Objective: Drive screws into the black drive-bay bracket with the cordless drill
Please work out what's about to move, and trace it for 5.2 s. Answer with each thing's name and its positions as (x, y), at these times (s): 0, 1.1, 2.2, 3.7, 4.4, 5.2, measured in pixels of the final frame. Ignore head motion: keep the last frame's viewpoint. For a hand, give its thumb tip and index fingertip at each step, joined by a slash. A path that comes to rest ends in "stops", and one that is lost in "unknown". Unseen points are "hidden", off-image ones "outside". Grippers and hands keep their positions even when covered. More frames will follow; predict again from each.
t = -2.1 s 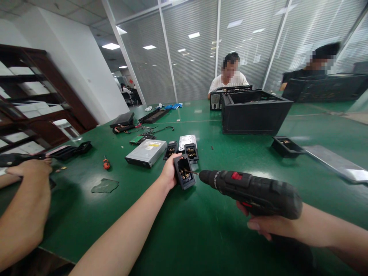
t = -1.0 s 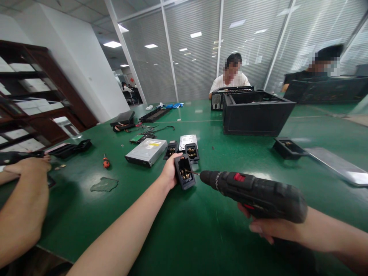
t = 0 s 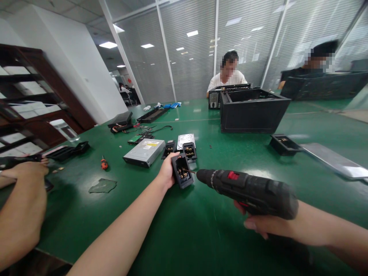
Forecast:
right hand: (248, 227)/(245, 217) (247, 227)/(243, 216) (249, 226)/(236, 205) (248, 224)/(244, 214) (248, 226)/(245, 216) (248, 225)/(246, 218)

